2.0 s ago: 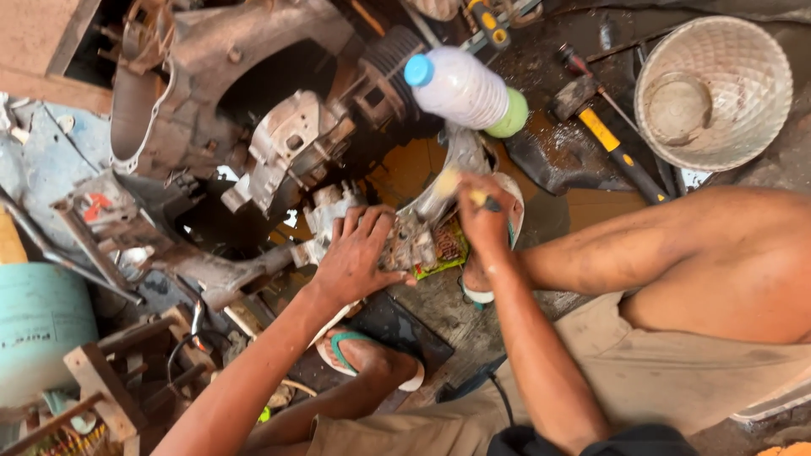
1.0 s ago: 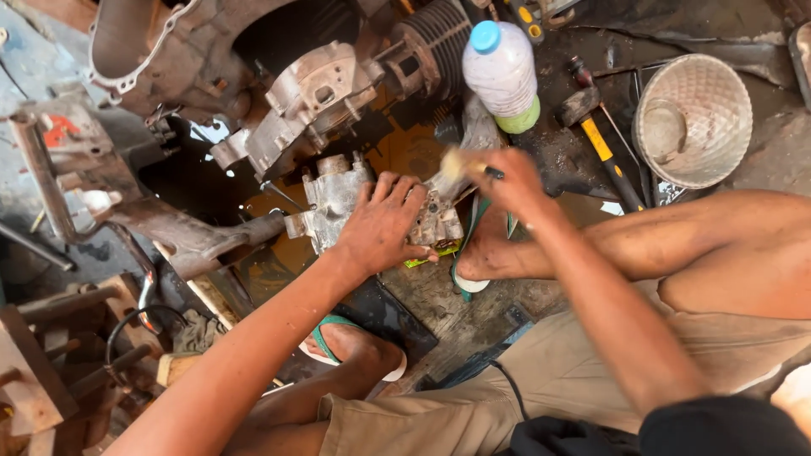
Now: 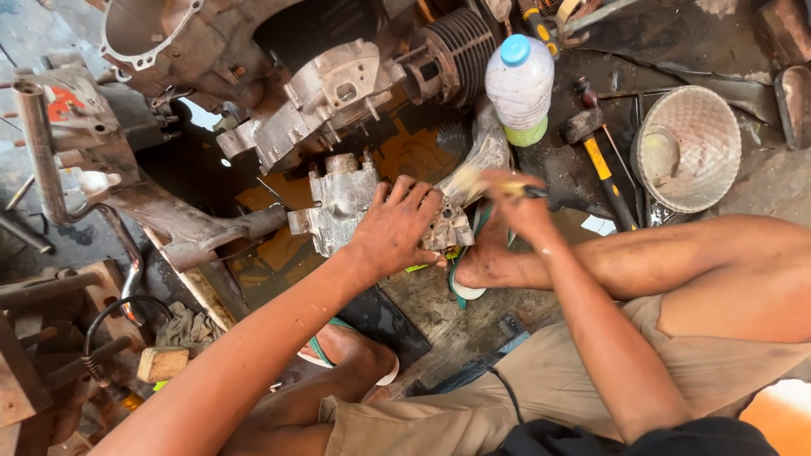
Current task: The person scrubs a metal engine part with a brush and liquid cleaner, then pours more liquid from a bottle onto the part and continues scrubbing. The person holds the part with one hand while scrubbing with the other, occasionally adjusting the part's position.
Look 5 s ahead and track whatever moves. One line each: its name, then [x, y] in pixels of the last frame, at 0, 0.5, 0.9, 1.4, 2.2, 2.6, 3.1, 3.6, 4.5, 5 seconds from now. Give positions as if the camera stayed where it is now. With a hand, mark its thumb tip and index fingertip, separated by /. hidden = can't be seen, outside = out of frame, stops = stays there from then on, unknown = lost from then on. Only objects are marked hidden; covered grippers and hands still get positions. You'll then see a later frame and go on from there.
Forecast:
small paintbrush with black-tipped handle: [497, 186] [495, 204] [486, 210] [512, 192] [528, 188] [520, 194] [581, 163] [543, 103] hidden hidden
left hand: [439, 261]/[435, 203] [435, 262]/[436, 200] [435, 263]/[435, 202] [432, 262]/[433, 201] [433, 261]/[432, 200] [433, 261]/[434, 201] [431, 263]/[432, 198] [423, 272]/[398, 185] [413, 269]/[409, 200] [408, 267]/[403, 204]
right hand: [483, 187]/[476, 177] [471, 200]/[469, 188] [455, 209]/[450, 204] [503, 188]/[501, 171] [521, 183]/[514, 177] [507, 188]/[502, 183] [570, 138]/[567, 141] [501, 138]/[544, 56] unknown

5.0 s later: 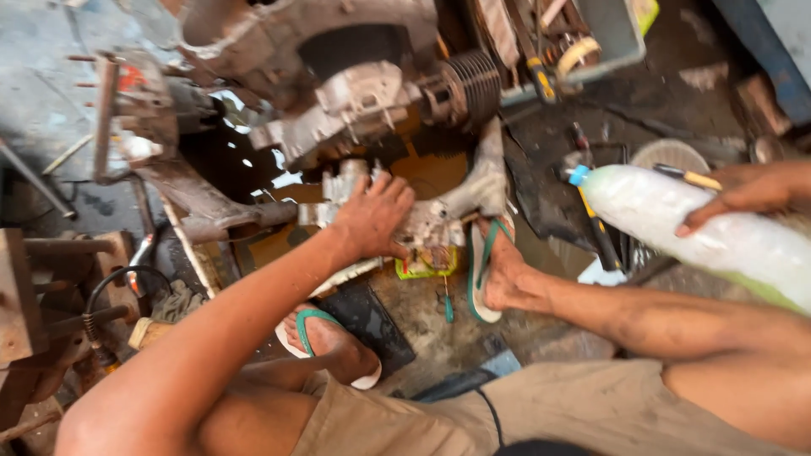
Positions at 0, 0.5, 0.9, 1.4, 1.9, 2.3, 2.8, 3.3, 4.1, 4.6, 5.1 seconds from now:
small paintbrush with black-tipped handle: hidden [662, 173] [698, 139] [698, 121] [696, 125] [687, 129] [689, 125] [685, 129] [656, 153] [655, 126] [727, 100]
plastic bottle of green cleaner with blue cap: hidden [672, 215] [703, 185] [701, 167] [697, 169] [687, 173] [693, 167] [692, 172] [668, 191] [662, 171] [668, 86]
left hand: [404, 259]/[406, 201] [404, 258]/[409, 198] [413, 256]/[415, 192] [412, 255]/[419, 190] [411, 256]/[418, 192] [411, 258]/[420, 193] [412, 258]/[419, 194] [411, 258]/[419, 193] [412, 259]/[419, 194] [410, 257]/[419, 194] [404, 262]/[412, 201]

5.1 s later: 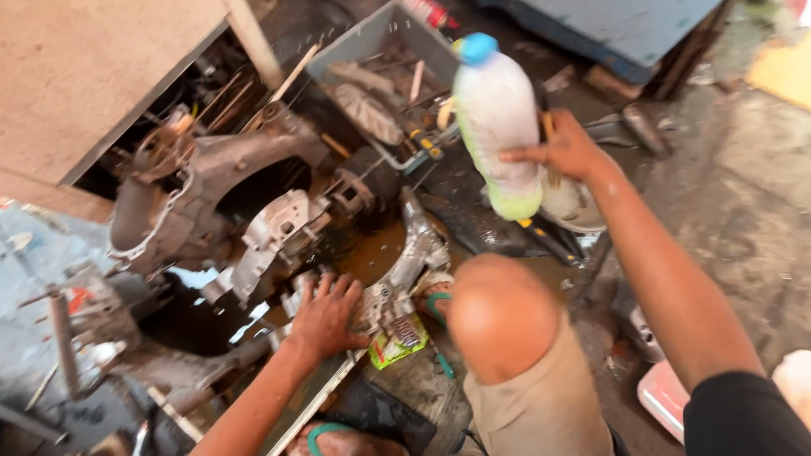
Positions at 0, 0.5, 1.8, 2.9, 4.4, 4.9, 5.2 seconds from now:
small paintbrush with black-tipped handle: [546, 120] [507, 190] [429, 198] [420, 217] [440, 246] [450, 250] [440, 261]
plastic bottle of green cleaner with blue cap: [499, 128] [480, 167] [486, 156] stops
right hand: [509, 160]/[525, 146] [471, 186]/[488, 172] [419, 210]/[415, 201] [419, 232]/[412, 214] [433, 252]/[429, 258] [433, 245]/[431, 241] [429, 265]/[424, 253]

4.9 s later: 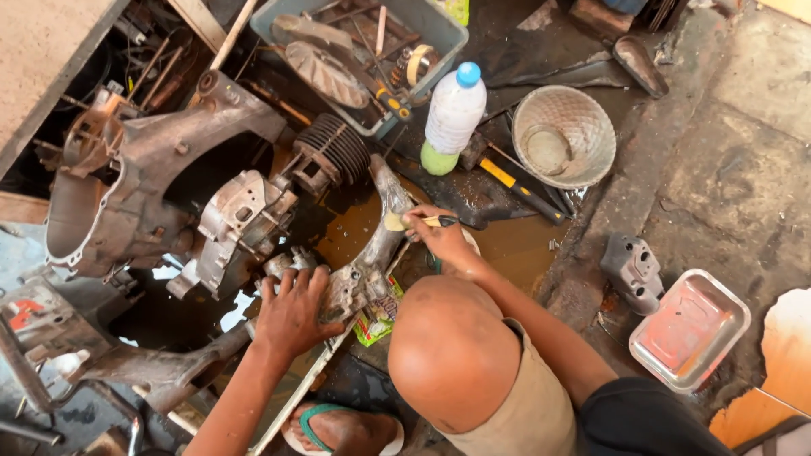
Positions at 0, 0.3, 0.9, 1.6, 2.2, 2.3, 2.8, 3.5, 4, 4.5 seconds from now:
small paintbrush with black-tipped handle: [423, 222] [412, 235] [418, 234] [441, 215] [448, 190] [446, 187] [440, 191] [450, 208] [408, 239] [418, 241]
right hand: [405, 218]/[402, 214] [400, 241]/[394, 228] [410, 238]/[399, 227] [434, 216]/[427, 214] [434, 185]/[429, 183] [430, 183]/[426, 180] [425, 199]/[422, 202] [437, 213]/[430, 212] [408, 248]/[397, 236] [404, 253]/[396, 249]

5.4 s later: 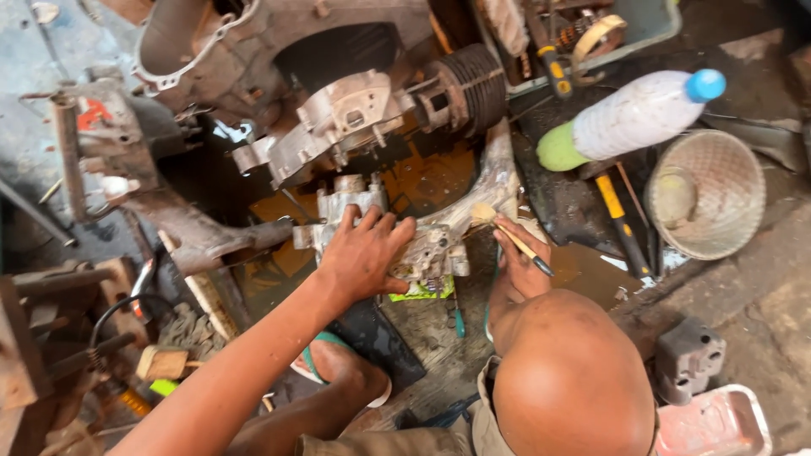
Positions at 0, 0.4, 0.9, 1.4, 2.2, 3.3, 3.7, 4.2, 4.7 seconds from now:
small paintbrush with black-tipped handle: [512, 238] [507, 256] [514, 172] [484, 169] [478, 159] [470, 174] [450, 166] [473, 170] [494, 199]
silver engine crankcase half with arm: [423, 241] [428, 238] [425, 235] [424, 230] [426, 231] [419, 229] [415, 226] [413, 227] [420, 239]
left hand: [400, 290]/[408, 227] [406, 285]/[412, 224] [412, 290]/[421, 224] [416, 288]/[425, 224] [417, 288]/[426, 224] [424, 303]/[422, 244] [425, 294]/[427, 229] [419, 289]/[420, 225] [423, 285]/[408, 227]
right hand: [498, 232]/[494, 220] [474, 256]/[468, 243] [504, 187]/[500, 182] [483, 183]/[481, 175] [476, 179]/[477, 182] [464, 189]/[480, 193] [439, 180]/[461, 199] [457, 177]/[480, 186] [433, 210]/[436, 198]

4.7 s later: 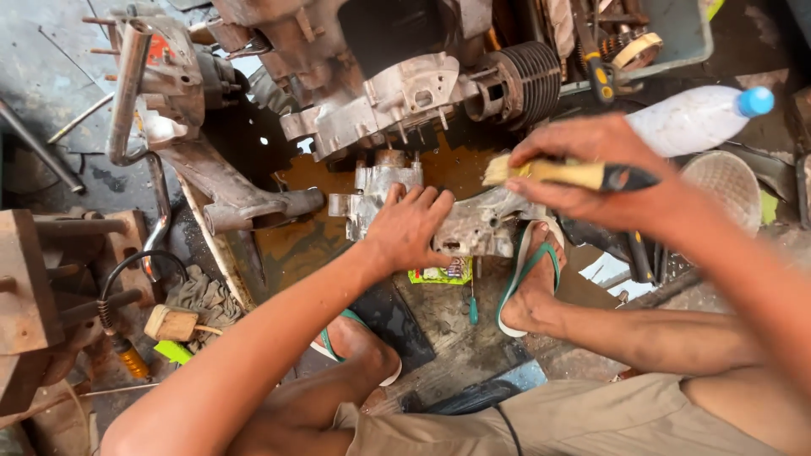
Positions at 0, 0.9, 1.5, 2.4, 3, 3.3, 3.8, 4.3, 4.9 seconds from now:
small paintbrush with black-tipped handle: [573, 175] [493, 267] [523, 257] [561, 239] [546, 223] [540, 226] [521, 227] [540, 232] [557, 237]
left hand: [454, 264]/[446, 206] [438, 260]/[438, 205] [436, 260]/[437, 203] [441, 264]/[430, 202] [444, 263]/[431, 205] [441, 265]/[429, 205] [433, 265]/[427, 205] stops
right hand: [511, 180]/[512, 170] [481, 258]/[468, 240] [497, 249]/[500, 233] [534, 240]/[531, 233] [527, 212]/[521, 220] [525, 214]/[513, 221] [516, 208]/[502, 224] [528, 212]/[517, 233] [551, 211]/[524, 231]

